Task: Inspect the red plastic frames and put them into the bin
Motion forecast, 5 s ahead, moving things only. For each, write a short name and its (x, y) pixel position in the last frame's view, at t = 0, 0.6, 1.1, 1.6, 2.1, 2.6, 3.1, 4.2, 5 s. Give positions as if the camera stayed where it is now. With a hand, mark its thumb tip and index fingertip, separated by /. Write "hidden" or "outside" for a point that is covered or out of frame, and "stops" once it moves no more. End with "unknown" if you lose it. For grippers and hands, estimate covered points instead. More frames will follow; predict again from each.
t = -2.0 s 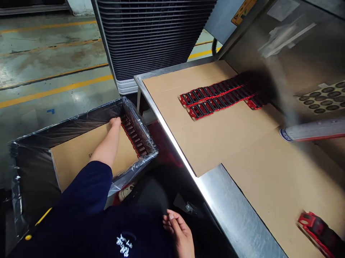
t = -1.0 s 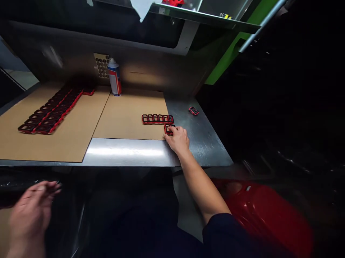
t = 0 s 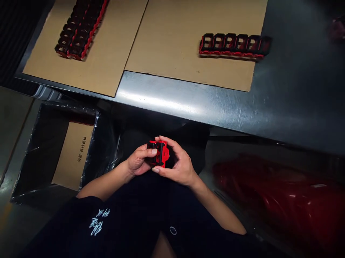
red and black plastic frame: (163, 153) (162, 154) (163, 156) (161, 158) (158, 153) (157, 154) (156, 157) (156, 163) (160, 166)
red and black plastic frame: (152, 151) (146, 149) (151, 159) (149, 160) (145, 157) (146, 159) (145, 160) (148, 167) (146, 167)
left hand: (158, 150)/(161, 149) (155, 149)/(147, 153) (163, 166)/(164, 157) (158, 164)/(164, 150) (155, 161)/(155, 138) (161, 171)/(157, 139) (159, 169)/(156, 140) (156, 166)/(153, 150) (161, 182)/(159, 148)
right hand: (152, 168)/(159, 137) (153, 166)/(159, 140) (155, 166)/(159, 142) (171, 163)/(163, 162) (160, 166)/(159, 166) (157, 166)/(153, 165) (163, 164)/(155, 164) (161, 161)/(157, 162) (169, 154)/(166, 162)

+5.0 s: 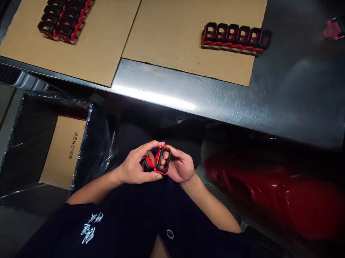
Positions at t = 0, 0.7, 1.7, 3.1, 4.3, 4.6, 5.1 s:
red and black plastic frame: (163, 160) (163, 155) (157, 157) (159, 169) (159, 171) (159, 171) (155, 163)
red and black plastic frame: (148, 161) (145, 158) (147, 162) (149, 171) (149, 171) (149, 172) (144, 164)
left hand: (162, 177)/(160, 141) (157, 169)/(160, 142) (157, 164)/(156, 145) (158, 171)/(162, 157) (158, 175)/(162, 155) (158, 177)/(162, 155) (156, 178)/(155, 147)
right hand: (170, 148)/(166, 157) (164, 161)/(162, 151) (159, 157)/(156, 152) (160, 164)/(155, 167) (163, 161)/(164, 175) (165, 165)/(160, 176) (162, 160)/(152, 163)

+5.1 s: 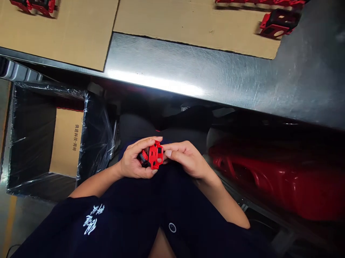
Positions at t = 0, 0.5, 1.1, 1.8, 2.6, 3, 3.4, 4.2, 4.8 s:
red and black plastic frame: (156, 156) (157, 156) (161, 166) (160, 167) (159, 166) (152, 153) (150, 148) (138, 152) (96, 126)
red and black plastic frame: (144, 158) (144, 158) hidden hidden (148, 168) (141, 155) (140, 152) (143, 136) (144, 129)
left hand: (158, 171)/(155, 139) (158, 169)/(155, 143) (160, 171)/(165, 156) (160, 176)/(164, 158) (159, 179)/(162, 156) (157, 172)/(150, 139) (157, 164)/(149, 140) (136, 158)/(139, 149) (97, 123)/(97, 123)
right hand: (163, 152)/(153, 155) (160, 152)/(152, 153) (163, 155)/(166, 168) (164, 159)/(170, 171) (168, 161)/(163, 166) (155, 167)/(154, 159) (152, 166)/(156, 152) (144, 153)/(138, 149) (146, 130)/(149, 126)

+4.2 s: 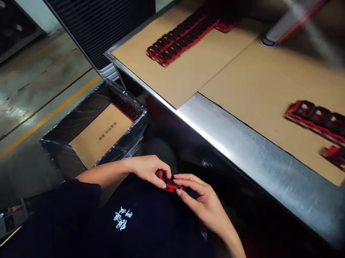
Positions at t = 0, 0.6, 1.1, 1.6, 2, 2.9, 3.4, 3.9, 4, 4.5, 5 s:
red and black plastic frame: (169, 183) (130, 130) (133, 130) (138, 132) (138, 132) hidden hidden hidden hidden hidden hidden
red and black plastic frame: (177, 171) (177, 163) (178, 163) hidden hidden (188, 175) (197, 191) (195, 191) (194, 192) (198, 187) (197, 189)
left hand: (165, 188)/(169, 180) (133, 129)/(132, 129) (137, 131)/(136, 131) (138, 133)/(137, 134) (138, 132)/(137, 133) (192, 163)/(196, 164) (191, 199)/(208, 180) (184, 199)/(208, 182) (182, 196)/(211, 183) (193, 205)/(203, 169) (192, 204)/(205, 173)
right hand: (177, 189)/(172, 182) (181, 167)/(181, 163) (182, 169)/(182, 166) (169, 157)/(171, 158) (165, 155)/(168, 156) (178, 185)/(183, 179) (187, 200)/(193, 190) (210, 202)/(196, 195) (208, 198)/(193, 197) (194, 200)/(190, 196) (191, 200)/(186, 195)

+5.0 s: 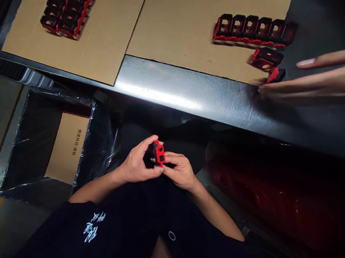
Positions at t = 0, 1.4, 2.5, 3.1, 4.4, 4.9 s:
red and black plastic frame: (159, 153) (158, 156) (152, 156) (152, 155) (101, 128) (97, 126)
left hand: (162, 167)/(159, 136) (165, 172)/(160, 142) (154, 170)/(150, 141) (154, 168)/(148, 141) (102, 130)/(102, 131) (100, 123)/(100, 125)
right hand: (156, 166)/(152, 164) (164, 157)/(157, 154) (162, 158)/(158, 152) (157, 158)/(154, 155) unknown

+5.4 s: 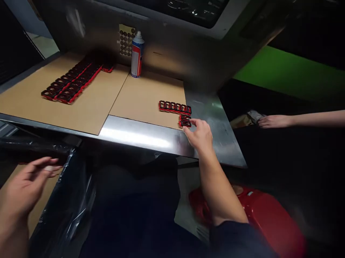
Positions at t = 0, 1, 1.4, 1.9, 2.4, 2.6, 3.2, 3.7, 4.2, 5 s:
red and black plastic frame: (185, 118) (134, 179) (131, 196) (129, 203) (130, 201) (128, 202) (124, 199) (127, 203) (126, 203) (129, 209)
red and black plastic frame: (185, 124) (140, 180) (140, 195) (143, 196) (142, 194) (140, 195) (140, 193) (139, 195) (138, 197) (142, 202)
left hand: (52, 168)/(51, 159) (141, 175)/(140, 170) (140, 185)/(140, 181) (140, 186)/(144, 181) (144, 205)/(144, 186) (139, 205)/(141, 186) (133, 199)/(136, 177) (144, 210)/(139, 177) (140, 205)/(134, 175) (143, 213)/(136, 190)
right hand: (187, 127)/(190, 121) (136, 196)/(131, 188) (136, 213)/(142, 176) (139, 209)/(144, 176) (140, 212)/(152, 174) (155, 195)/(149, 189) (143, 205)/(143, 205) (140, 205)/(137, 206) (144, 200)/(140, 199) (144, 201)/(141, 190)

